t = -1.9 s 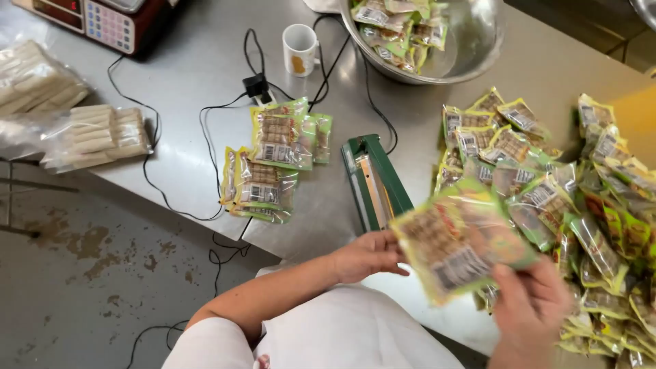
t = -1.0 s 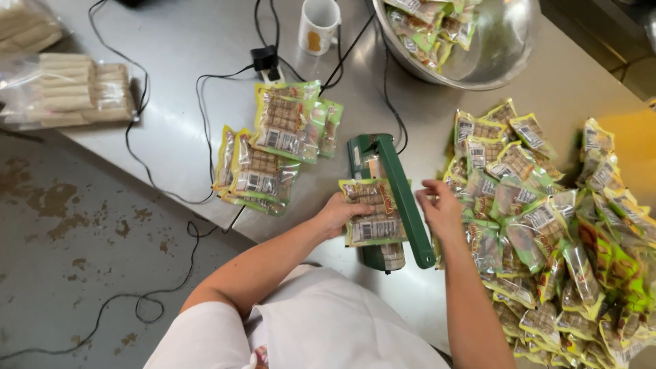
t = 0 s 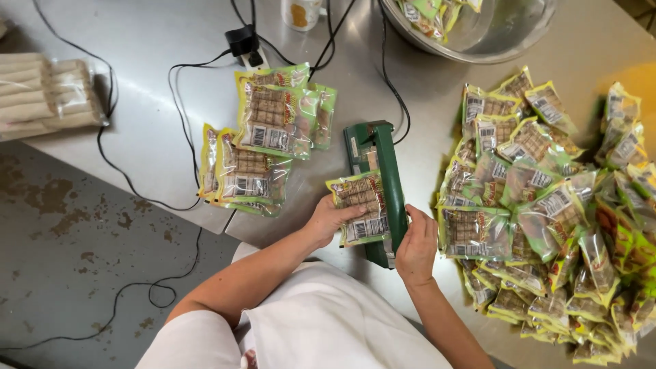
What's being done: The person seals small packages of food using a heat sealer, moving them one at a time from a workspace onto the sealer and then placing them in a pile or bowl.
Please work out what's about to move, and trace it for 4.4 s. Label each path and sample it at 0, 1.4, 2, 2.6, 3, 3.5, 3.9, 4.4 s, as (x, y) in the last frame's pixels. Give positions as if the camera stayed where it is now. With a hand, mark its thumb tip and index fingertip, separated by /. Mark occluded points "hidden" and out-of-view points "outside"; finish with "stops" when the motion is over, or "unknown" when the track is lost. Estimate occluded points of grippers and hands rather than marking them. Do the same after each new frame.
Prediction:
green heat sealer: (377, 193) (391, 206) (391, 206) (391, 206) (385, 206) (381, 197) (380, 195) (382, 201)
green and yellow food packet: (361, 208) (307, 182) (261, 142) stops
green and yellow food packet: (475, 232) (473, 232) (507, 246) (363, 218) (375, 212) (365, 215) stops
left hand: (370, 211)/(366, 199) (305, 195)/(281, 165) (362, 225)/(361, 202) (353, 236)/(348, 218) (371, 229)/(364, 213) stops
right hand: (417, 225)/(408, 205) (503, 253)/(526, 257) (532, 260)/(534, 257) (445, 228)/(447, 221) (423, 224)/(413, 211) stops

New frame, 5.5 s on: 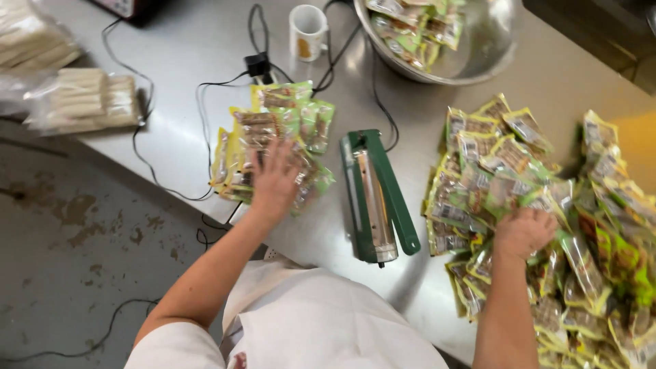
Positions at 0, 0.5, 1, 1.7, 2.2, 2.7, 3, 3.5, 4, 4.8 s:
green heat sealer: (376, 197) (376, 197) (369, 194) (367, 188) (367, 187) (371, 194) (374, 195) (374, 195) (374, 195) (368, 194)
green and yellow food packet: (541, 210) (364, 185) (358, 214) (352, 202) (353, 204) (354, 209) (325, 199) (304, 196) (295, 195) (295, 195)
green and yellow food packet: hidden hidden (510, 241) (510, 241) (510, 241) (510, 241) (510, 241) (511, 239) (488, 187) (356, 208)
left hand: (297, 181)/(300, 163) (298, 166)/(352, 179) (356, 207)/(358, 201) (359, 204)/(356, 197) (359, 209)/(355, 197) (353, 219)/(346, 201) (322, 210)/(312, 186) (321, 213)/(323, 194) (359, 238)/(364, 231) (353, 214)/(345, 196)
right hand: (514, 210)/(525, 213) (423, 202)/(424, 199) (405, 203)/(403, 189) (400, 213)/(387, 197) (398, 212)/(386, 198) (407, 210)/(399, 199) (429, 224)/(427, 217) (483, 221)/(497, 221) (517, 214)/(527, 218) (401, 207)/(394, 196)

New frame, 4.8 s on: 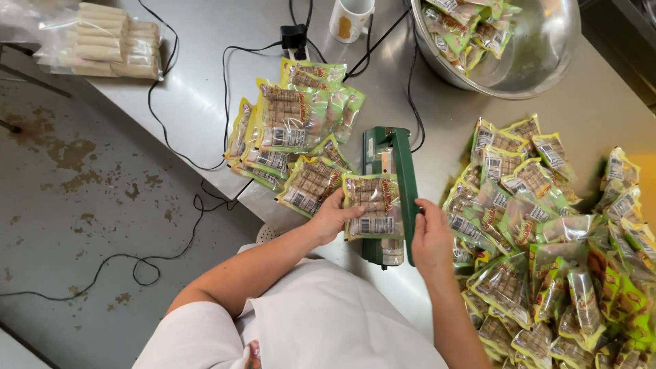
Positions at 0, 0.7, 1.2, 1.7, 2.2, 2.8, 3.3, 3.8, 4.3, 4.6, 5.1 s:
green heat sealer: (390, 195) (390, 187) (391, 187) (401, 196) (401, 196) (401, 196) (391, 199) (387, 192) (386, 189) (385, 191) (417, 196)
green and yellow food packet: (372, 206) (367, 203) (367, 203) (355, 200) (314, 174) (308, 170) stops
green and yellow food packet: (528, 218) (528, 218) (528, 218) (528, 218) (522, 218) (367, 224) (372, 206) (368, 201) (367, 200) (367, 200) (372, 204)
left hand: (369, 211)/(362, 192) (366, 206)/(359, 191) (372, 211)/(361, 193) (348, 207)/(341, 183) (328, 199)/(330, 182) (324, 176)/(372, 191) (374, 209)/(371, 197) (375, 205)/(372, 193) (375, 201)/(369, 191) (377, 202)/(370, 193) (375, 207)/(370, 195)
right hand: (420, 214)/(414, 201) (414, 220)/(405, 205) (414, 218)/(406, 203) (467, 223)/(464, 217) (499, 224)/(505, 228) (429, 219)/(430, 213) (425, 209)/(421, 192) (417, 215)/(408, 196) (418, 214)/(407, 195) (419, 216)/(408, 195) (460, 201)/(467, 197)

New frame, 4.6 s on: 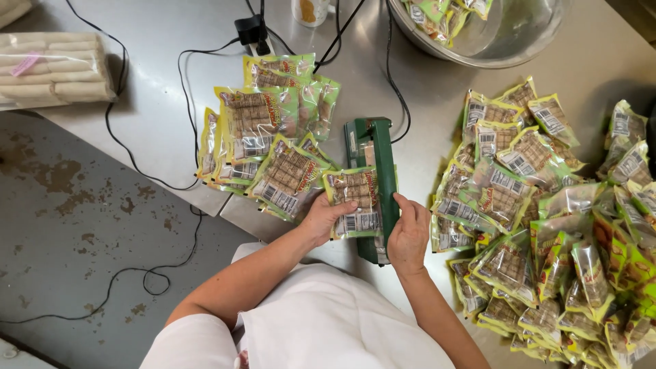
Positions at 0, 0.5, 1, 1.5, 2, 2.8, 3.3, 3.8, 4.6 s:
green heat sealer: (372, 191) (406, 191) (406, 191) (406, 191) (406, 191) (406, 191) (406, 191) (399, 188) (399, 184)
green and yellow food packet: (354, 203) (360, 204) (370, 192) (290, 159) stops
green and yellow food packet: (499, 195) (499, 195) (504, 195) (506, 191) (367, 227) (389, 196) (387, 190) (381, 187) (380, 183)
left hand: (363, 206)/(355, 196) (362, 209)/(357, 196) (371, 207)/(365, 184) (358, 201)/(360, 177) (359, 228)/(363, 218) (387, 206)/(386, 189) (390, 195)/(387, 179) (388, 192)/(384, 179) (384, 191)/(382, 176)
right hand: (409, 215)/(395, 194) (453, 187)/(461, 182) (467, 198)/(480, 196) (518, 192)/(521, 187) (430, 212)/(426, 192) (424, 186)/(422, 181) (412, 217)/(425, 213) (425, 208)/(422, 190) (425, 207)/(425, 189)

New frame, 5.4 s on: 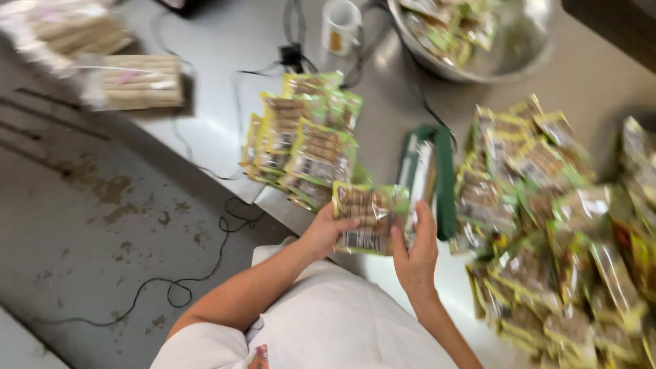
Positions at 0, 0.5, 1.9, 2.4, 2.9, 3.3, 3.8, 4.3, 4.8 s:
green and yellow food packet: (369, 218) (323, 164) hidden hidden hidden hidden hidden hidden hidden
large bunch of food packets: (301, 152) (306, 159) (473, 43) outside stops
small stack of food packets: (324, 95) (324, 95) (324, 95) (326, 110) (331, 153) (460, 8) (455, 37) stops
left hand: (364, 226)/(361, 205) (289, 148)/(283, 128) outside (307, 76)/(285, 82) (315, 113)/(305, 114) outside (352, 214)/(363, 206) (418, 256)/(427, 247) (430, 273)/(433, 263)
right hand: (396, 228)/(419, 204) (341, 182)/(344, 180) (511, 23)/(513, 37) (371, 107)/(381, 110) (344, 123)/(350, 124) (493, 37)/(506, 37) (377, 230)/(371, 229) (466, 260)/(461, 255) (598, 252)/(603, 259)

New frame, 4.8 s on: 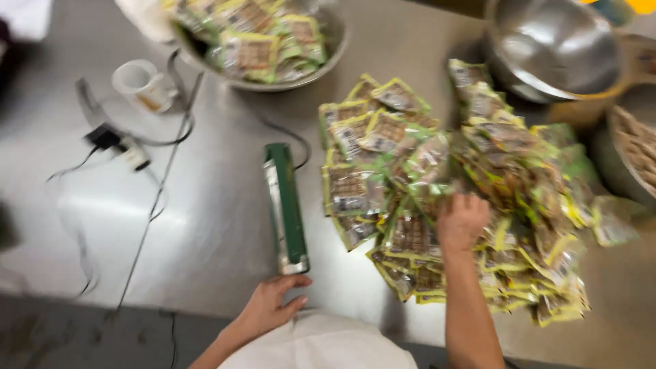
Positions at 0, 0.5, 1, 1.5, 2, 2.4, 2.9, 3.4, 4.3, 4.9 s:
green and yellow food packet: (451, 210) (253, 243) (269, 228) (266, 220) (265, 219) (267, 219) (268, 221) (189, 219) stops
green and yellow food packet: (353, 191) (353, 191) (353, 191) (353, 191) (353, 191) (353, 191) (353, 191) (363, 192) (252, 232) (262, 223)
left hand: (304, 297)/(309, 283) (256, 262)/(264, 259) (255, 232)/(260, 221) (262, 220)/(264, 211) (259, 219)/(262, 209) (260, 220)/(262, 212) (255, 232)/(251, 221) (171, 228)/(145, 208) (237, 245)/(239, 234) (260, 230)/(259, 220)
right hand: (448, 198)/(453, 203) (297, 230)/(288, 233) (287, 205)/(288, 189) (294, 220)/(288, 203) (295, 217)/(288, 201) (295, 218)/(288, 200) (298, 213)/(296, 195) (384, 211)/(394, 211) (294, 207)/(294, 199) (299, 222)/(293, 209)

